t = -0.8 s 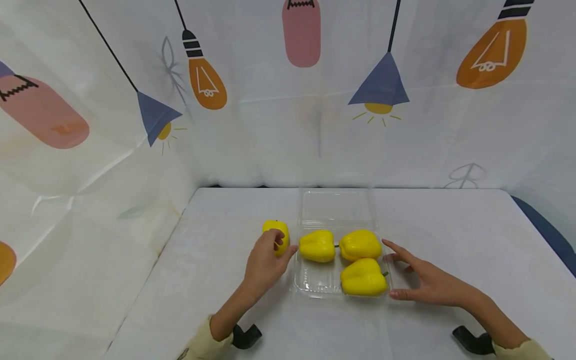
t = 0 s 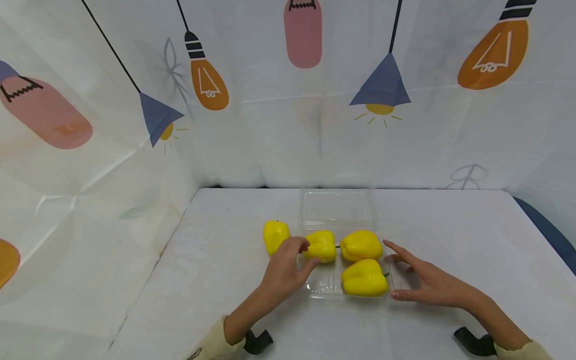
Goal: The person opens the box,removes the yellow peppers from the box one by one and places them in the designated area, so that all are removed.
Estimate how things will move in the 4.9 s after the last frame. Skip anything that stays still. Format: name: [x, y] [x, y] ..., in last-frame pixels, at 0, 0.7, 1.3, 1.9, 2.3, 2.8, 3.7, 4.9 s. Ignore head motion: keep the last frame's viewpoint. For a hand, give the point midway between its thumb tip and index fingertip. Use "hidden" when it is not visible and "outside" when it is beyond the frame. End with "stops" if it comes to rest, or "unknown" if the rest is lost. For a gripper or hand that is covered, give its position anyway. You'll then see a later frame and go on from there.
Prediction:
yellow bell pepper: [364, 279] [364, 279] [364, 279] [364, 279] [366, 278] [366, 277] [361, 273] [330, 259]
left hand: [316, 259] [335, 268] [353, 273] [365, 278] [368, 280] [369, 281] [363, 270] [330, 260]

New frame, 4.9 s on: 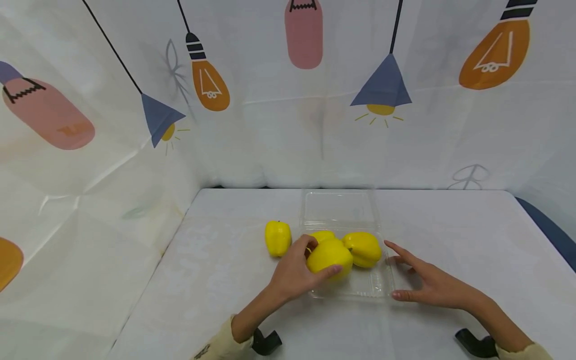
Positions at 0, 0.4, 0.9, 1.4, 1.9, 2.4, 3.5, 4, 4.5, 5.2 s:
yellow bell pepper: [330, 259] [317, 251] [297, 245] [279, 239] [262, 231] [250, 229] [248, 234] stops
left hand: [331, 260] [318, 252] [298, 248] [278, 242] [259, 236] [245, 234] [245, 240] [248, 239] [246, 238] [241, 238]

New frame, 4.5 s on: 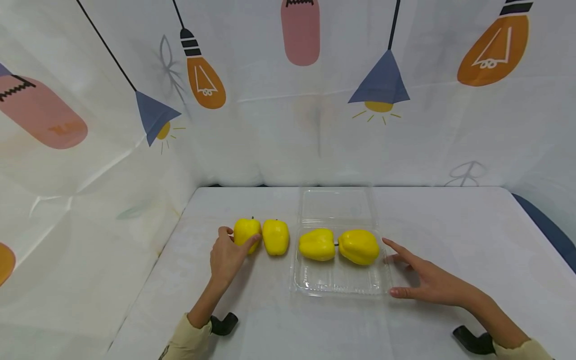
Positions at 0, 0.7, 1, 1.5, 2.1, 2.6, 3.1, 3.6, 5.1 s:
left hand: [243, 237] [238, 237] [243, 237] [254, 238] [275, 243] [287, 243] [299, 244] [311, 246] [324, 250]

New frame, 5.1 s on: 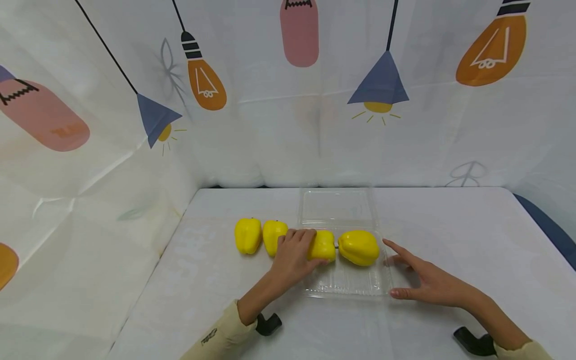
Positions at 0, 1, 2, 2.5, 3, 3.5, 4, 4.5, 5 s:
yellow bell pepper: [319, 246] [320, 245] [310, 240] [303, 242] [289, 245] [279, 251] [273, 255] [271, 261] [270, 267]
left hand: [324, 250] [323, 247] [314, 244] [303, 246] [291, 247] [280, 252] [275, 254] [272, 262] [271, 269]

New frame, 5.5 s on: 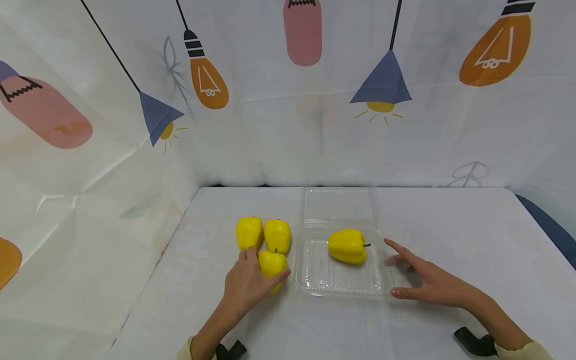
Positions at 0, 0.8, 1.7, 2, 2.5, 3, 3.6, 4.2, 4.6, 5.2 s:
left hand: [271, 268] [272, 267] [269, 259] [273, 256] [283, 251] [296, 249] [314, 247] [327, 244] [335, 241] [343, 244]

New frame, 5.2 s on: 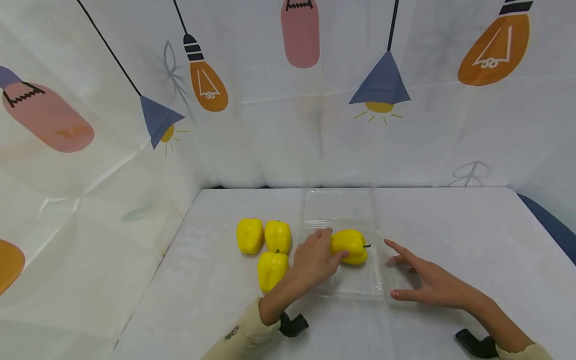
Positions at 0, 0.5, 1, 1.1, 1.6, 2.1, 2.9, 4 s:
left hand: [342, 244] [346, 246] [350, 252] [349, 251] [350, 251] [353, 255] [350, 254] [339, 252]

